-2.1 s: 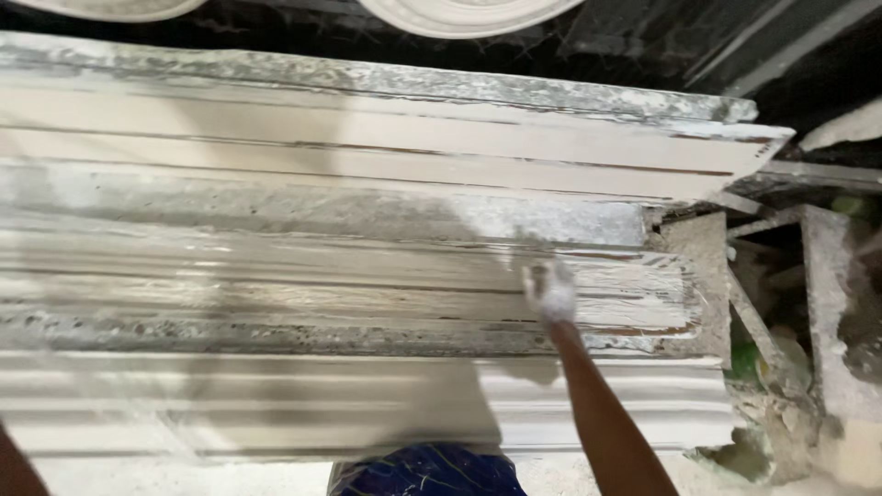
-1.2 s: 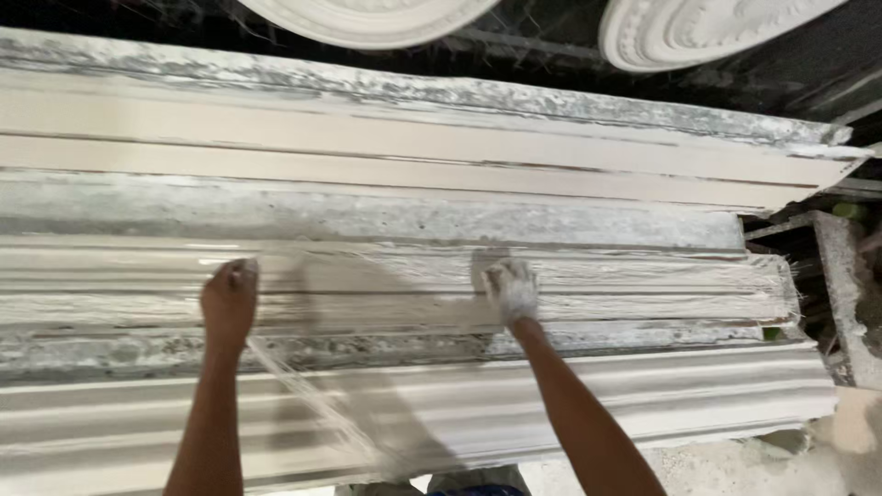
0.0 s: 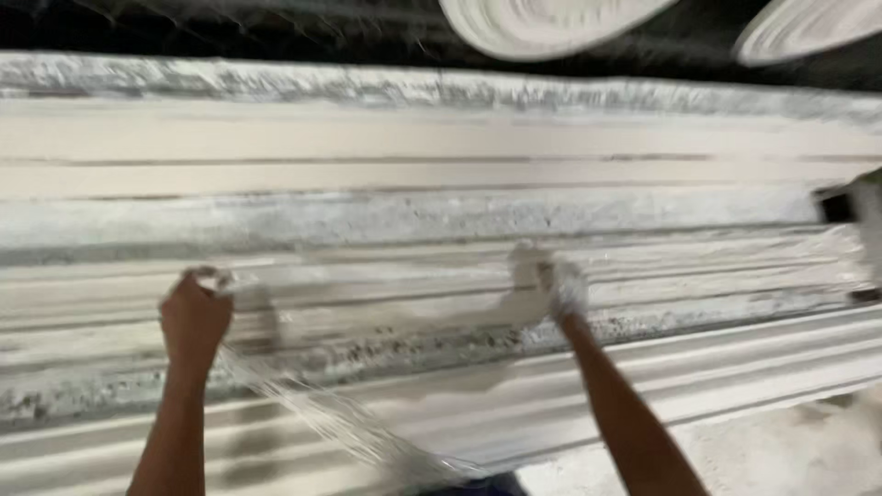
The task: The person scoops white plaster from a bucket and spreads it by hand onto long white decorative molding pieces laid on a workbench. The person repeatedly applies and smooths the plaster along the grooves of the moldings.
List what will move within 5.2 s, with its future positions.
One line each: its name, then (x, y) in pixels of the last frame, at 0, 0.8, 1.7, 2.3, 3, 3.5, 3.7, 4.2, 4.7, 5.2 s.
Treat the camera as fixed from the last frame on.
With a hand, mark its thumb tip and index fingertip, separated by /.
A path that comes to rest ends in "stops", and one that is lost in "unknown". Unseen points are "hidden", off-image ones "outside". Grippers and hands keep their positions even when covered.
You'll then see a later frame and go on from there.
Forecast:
bundle of white fiber strands: (331, 276) (355, 271) (236, 282) (173, 272) (113, 282) (78, 290) (77, 291) (14, 295) (41, 299) (41, 299)
left hand: (229, 280)/(219, 271) (240, 267)/(232, 250) (89, 303)/(93, 285) outside outside outside outside outside outside outside
right hand: (536, 274)/(547, 267) (510, 274)/(520, 266) (392, 278)/(407, 279) (345, 258)/(361, 257) (279, 272)/(301, 268) (212, 271)/(222, 265) (176, 276)/(189, 271) (46, 283)/(69, 276) outside outside

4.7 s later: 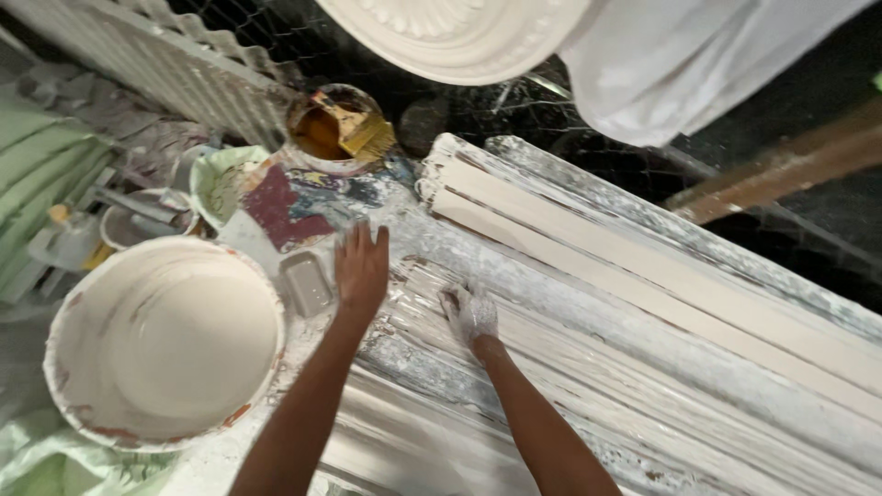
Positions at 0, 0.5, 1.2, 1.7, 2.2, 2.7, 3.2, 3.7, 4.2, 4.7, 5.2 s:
small rectangular plastic scoop: (306, 284) (306, 284) (334, 214) (237, 314) (218, 306) (256, 288) (420, 252) (397, 245) (474, 273) (602, 325) (758, 399)
left hand: (378, 252)/(379, 229) (326, 343)/(314, 326) (326, 257)/(288, 231) (228, 332)/(205, 293) (233, 325)/(228, 310) (211, 308)/(226, 288) (389, 252)/(396, 233) (369, 253)/(374, 227) (444, 281)/(456, 251) (571, 322)/(589, 298) (729, 390)/(743, 368)
right hand: (442, 298)/(447, 294) (347, 278)/(361, 276) (393, 226)/(384, 215) (436, 299)/(425, 303) (487, 301)/(477, 305) (545, 332)/(537, 326) (579, 344)/(568, 339) (598, 353)/(588, 346) (642, 398)/(632, 388) (730, 467)/(719, 457) outside

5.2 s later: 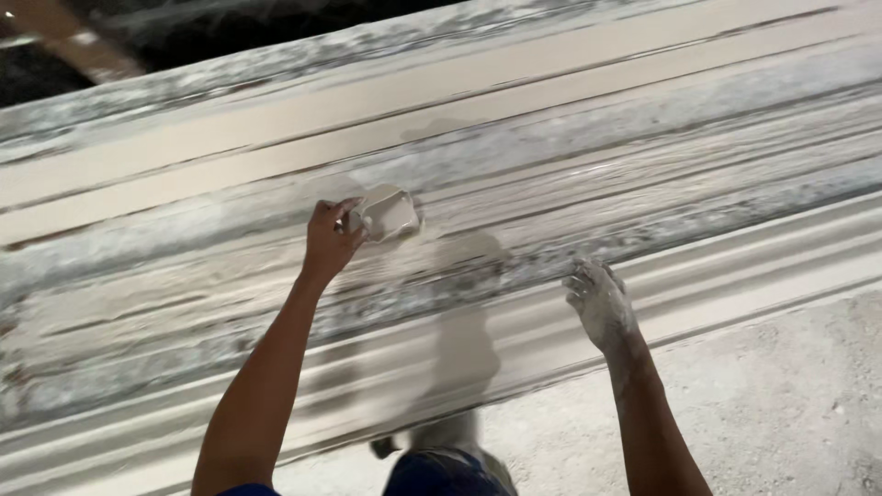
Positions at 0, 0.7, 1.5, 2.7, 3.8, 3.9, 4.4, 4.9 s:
small rectangular plastic scoop: (387, 216) (593, 172) (757, 143) (768, 144) (489, 256) (423, 273) outside outside
left hand: (366, 226)/(360, 199) (580, 186)/(578, 159) (746, 164)/(757, 134) (775, 166)/(764, 139) (504, 289)/(464, 284) (436, 312)/(402, 308) outside outside
right hand: (589, 262)/(583, 260) (755, 229)/(738, 232) (776, 218)/(783, 192) (819, 177)/(828, 160) (530, 205)/(516, 207) (484, 209)/(474, 211) (346, 280)/(338, 288) (305, 272)/(298, 278)

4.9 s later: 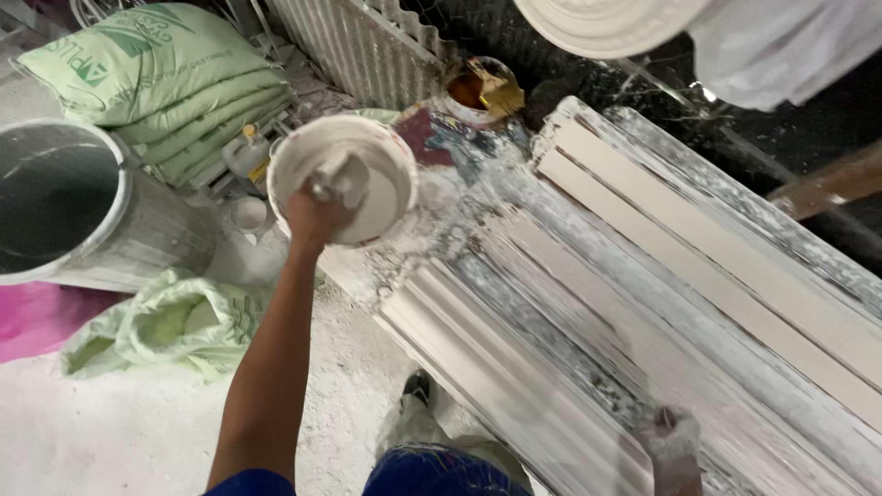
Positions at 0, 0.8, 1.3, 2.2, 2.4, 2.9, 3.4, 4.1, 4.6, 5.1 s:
small rectangular plastic scoop: (342, 178) (380, 210) (375, 157) (483, 224) (480, 225) (490, 232) (561, 281) (702, 372) outside outside
left hand: (342, 194)/(324, 171) (360, 208)/(353, 206) (346, 149)/(361, 148) (460, 216)/(468, 206) (456, 225)/(463, 208) (468, 228)/(476, 210) (538, 273)/(552, 253) (681, 363)/(695, 339) outside outside
right hand: (672, 399)/(662, 397) (628, 347)/(623, 347) (655, 378)/(650, 378) (566, 350)/(564, 339) (527, 327)/(531, 324) (543, 271)/(542, 289) (657, 402)/(665, 402) (742, 481)/(775, 470) outside outside

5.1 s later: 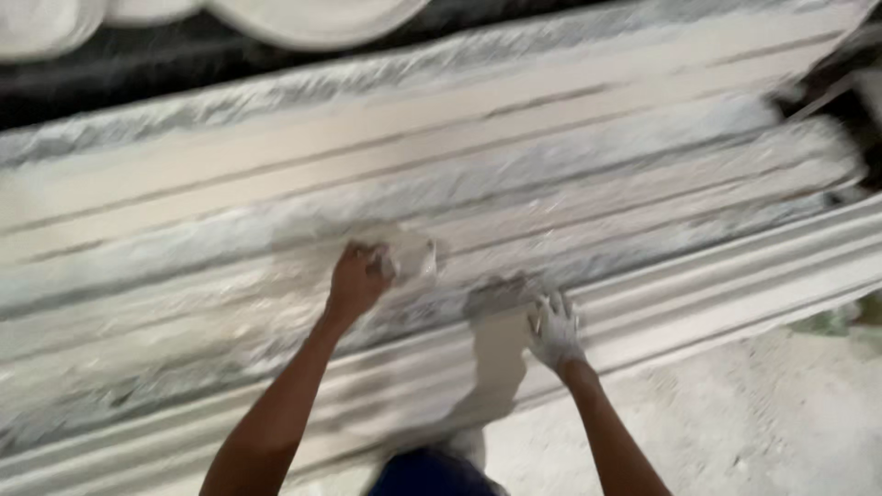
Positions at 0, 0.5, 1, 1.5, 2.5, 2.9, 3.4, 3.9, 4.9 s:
small rectangular plastic scoop: (409, 259) (595, 239) (681, 209) (786, 191) (502, 264) (467, 267) (293, 315) outside outside
left hand: (396, 272)/(388, 242) (564, 261)/(555, 229) (642, 240)/(639, 211) (729, 232)/(738, 200) (512, 277)/(491, 265) (486, 274)/(463, 257) (361, 304)/(323, 289) outside outside
right hand: (528, 312)/(537, 291) (640, 285)/(648, 257) (690, 264)/(697, 231) (713, 245)/(724, 217) (630, 247)/(628, 226) (532, 245)/(529, 231) (430, 254)/(419, 238) (170, 349)/(147, 316) outside

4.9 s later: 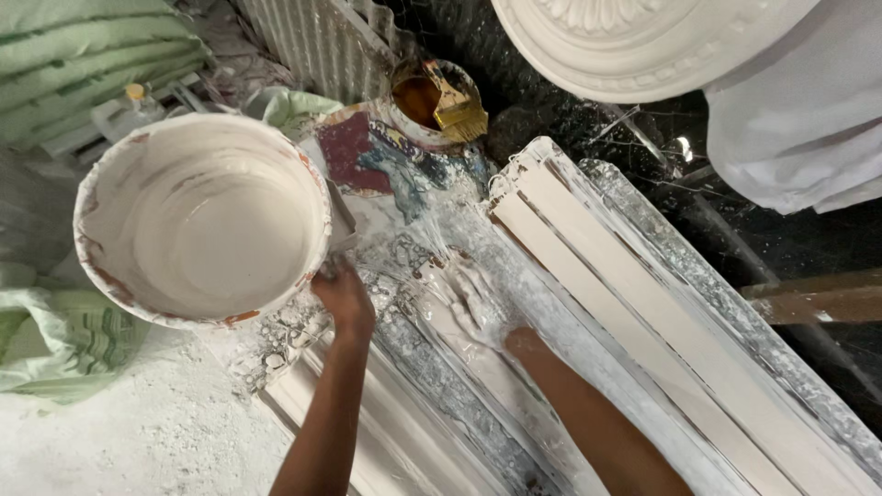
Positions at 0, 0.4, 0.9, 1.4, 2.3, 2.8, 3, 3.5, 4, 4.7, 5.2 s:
small rectangular plastic scoop: (338, 220) (320, 218) (320, 218) hidden hidden hidden hidden hidden hidden hidden hidden
left hand: (342, 253)/(332, 252) (405, 346)/(374, 320) outside/(499, 455) outside outside outside outside outside outside outside outside
right hand: (456, 305)/(457, 275) (464, 310)/(463, 275) (584, 452)/(574, 412) outside outside outside outside outside outside outside outside

